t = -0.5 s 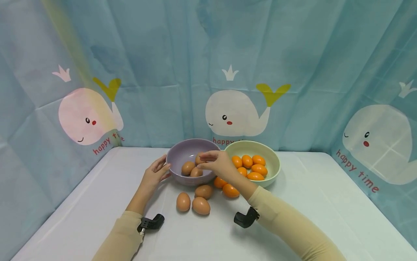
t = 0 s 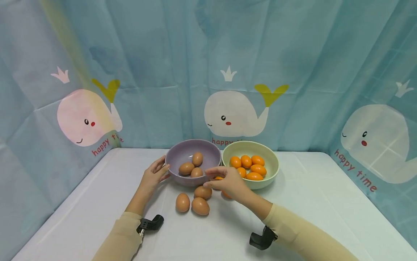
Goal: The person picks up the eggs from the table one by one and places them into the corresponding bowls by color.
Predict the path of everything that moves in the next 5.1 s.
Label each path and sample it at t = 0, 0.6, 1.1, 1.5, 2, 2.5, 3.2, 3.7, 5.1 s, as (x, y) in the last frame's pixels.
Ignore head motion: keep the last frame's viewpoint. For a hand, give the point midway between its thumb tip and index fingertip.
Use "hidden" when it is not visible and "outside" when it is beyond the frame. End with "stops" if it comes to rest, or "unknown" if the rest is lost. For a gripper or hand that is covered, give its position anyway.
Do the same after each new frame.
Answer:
brown egg: (201, 207) (201, 207) (201, 207) (200, 206) (200, 207) (199, 208) (201, 189) (202, 172) (201, 161)
right hand: (200, 180) (200, 193) (199, 200) (198, 202) (197, 206) (195, 208) (196, 190) (198, 171) (197, 161)

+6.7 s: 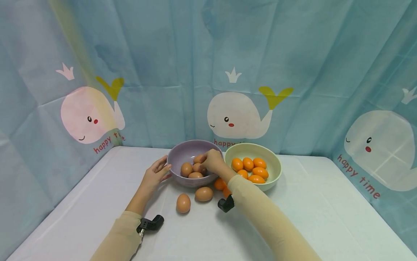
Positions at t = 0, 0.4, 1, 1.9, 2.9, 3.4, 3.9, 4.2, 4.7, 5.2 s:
brown egg: (204, 194) (204, 194) (204, 194) (204, 194) (203, 196) (201, 198) (200, 196) (195, 188) (194, 173) (197, 170)
right hand: (195, 166) (194, 162) (201, 173) (205, 187) (201, 194) (198, 198) (196, 196) (192, 187) (190, 171) (192, 168)

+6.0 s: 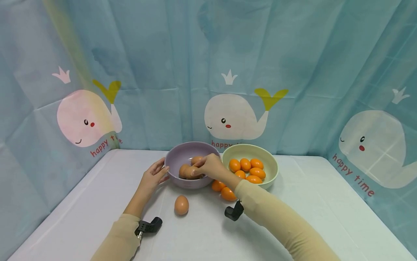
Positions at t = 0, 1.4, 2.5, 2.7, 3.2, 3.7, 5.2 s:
brown egg: (193, 172) (197, 165) stops
brown egg: (181, 205) (181, 205) (181, 205) (181, 205) (181, 205) (182, 204) (186, 195)
right hand: (187, 172) (187, 176) (184, 187) (184, 191) (182, 200) (178, 204) (179, 195)

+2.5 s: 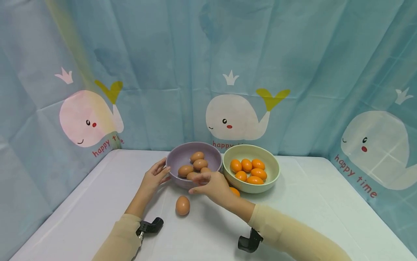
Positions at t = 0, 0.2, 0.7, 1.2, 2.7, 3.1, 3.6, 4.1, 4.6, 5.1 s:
brown egg: (182, 206) (182, 206) (182, 206) (183, 205) (188, 195) (191, 179) (195, 164) (196, 164) (195, 166) (196, 168)
right hand: (185, 187) (185, 192) (184, 200) (179, 204) (180, 195) (184, 176) (188, 163) (188, 163) (188, 165) (189, 168)

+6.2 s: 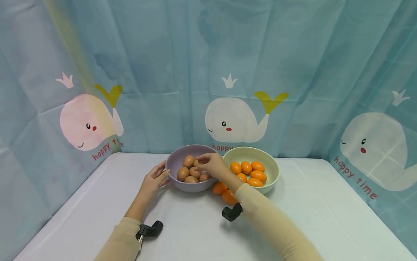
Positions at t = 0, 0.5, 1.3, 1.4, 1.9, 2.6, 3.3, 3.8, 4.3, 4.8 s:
orange egg: (229, 197) (229, 197) (229, 197) (229, 197) (232, 196) (229, 199) (223, 200) (224, 197) (232, 174) (234, 167)
right hand: (191, 165) (208, 178) (225, 194) (225, 195) (226, 197) (226, 202) (220, 201) (220, 197) (229, 174) (231, 166)

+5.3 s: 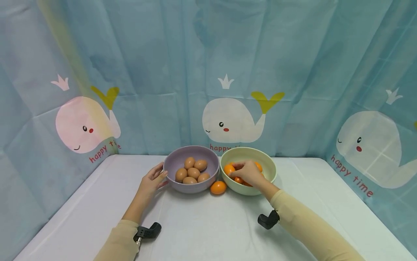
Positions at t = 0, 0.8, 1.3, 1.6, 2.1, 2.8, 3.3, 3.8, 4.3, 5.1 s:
right hand: (226, 171) (227, 168) (225, 172) (220, 182) (218, 191) (216, 196) (214, 196) (213, 194) stops

